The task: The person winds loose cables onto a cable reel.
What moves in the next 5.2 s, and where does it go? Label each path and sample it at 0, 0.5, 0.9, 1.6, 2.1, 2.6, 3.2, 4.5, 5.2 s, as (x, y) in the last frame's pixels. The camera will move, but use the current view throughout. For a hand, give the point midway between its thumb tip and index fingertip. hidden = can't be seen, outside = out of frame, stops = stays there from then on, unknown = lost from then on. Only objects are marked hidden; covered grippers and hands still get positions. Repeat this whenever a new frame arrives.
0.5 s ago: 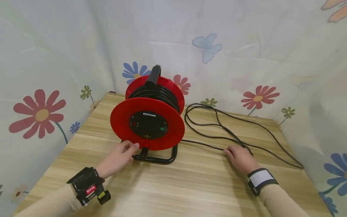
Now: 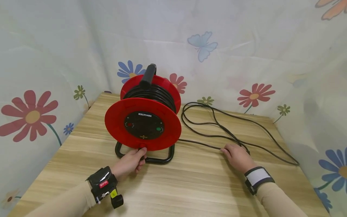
black power cable with plug: (219, 125) (218, 124) (219, 125) (218, 126) (218, 127) (219, 127) (222, 126) (226, 129) (217, 134)
left hand: (150, 152) (150, 152) (150, 152) (148, 149) (136, 145) (131, 143) (130, 142) (124, 137) (117, 128)
right hand: (224, 149) (225, 149) (226, 148) (227, 147) (228, 142) (232, 140) (237, 138) (240, 137) (222, 151)

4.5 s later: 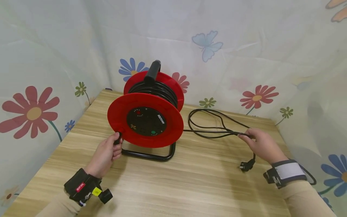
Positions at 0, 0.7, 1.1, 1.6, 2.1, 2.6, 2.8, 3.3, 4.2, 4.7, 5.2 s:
black power cable with plug: (228, 131) (219, 135) (218, 137) (224, 133) (218, 136) (213, 138) (212, 139) (210, 139) stops
left hand: (125, 136) (119, 127) (117, 122) (117, 123) (122, 117) (128, 112) (132, 110) (135, 109) stops
right hand: (243, 139) (223, 152) (220, 154) (227, 144) (217, 149) (210, 151) (207, 151) (209, 151) (222, 164) (221, 159) (225, 159)

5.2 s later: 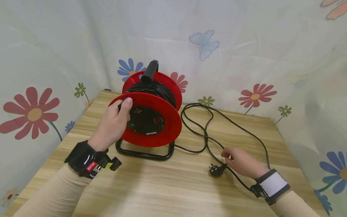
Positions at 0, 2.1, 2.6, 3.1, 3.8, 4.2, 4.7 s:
black power cable with plug: (207, 137) hidden (225, 134) (225, 137) (223, 141) (222, 141) (220, 141)
left hand: (134, 108) (133, 109) (133, 110) (133, 109) (138, 108) (142, 108) (152, 108)

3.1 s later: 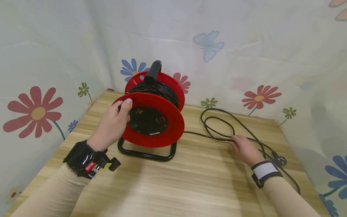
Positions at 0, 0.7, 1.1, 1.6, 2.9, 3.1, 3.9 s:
black power cable with plug: (228, 139) (225, 142) (225, 142) (222, 142) (221, 143) (217, 141) (214, 131)
left hand: (135, 109) (140, 108) (144, 108) (154, 108) (170, 115) (177, 120) (182, 140)
right hand: (230, 143) (229, 145) (227, 146) (224, 147) (223, 146) (217, 146) (198, 142)

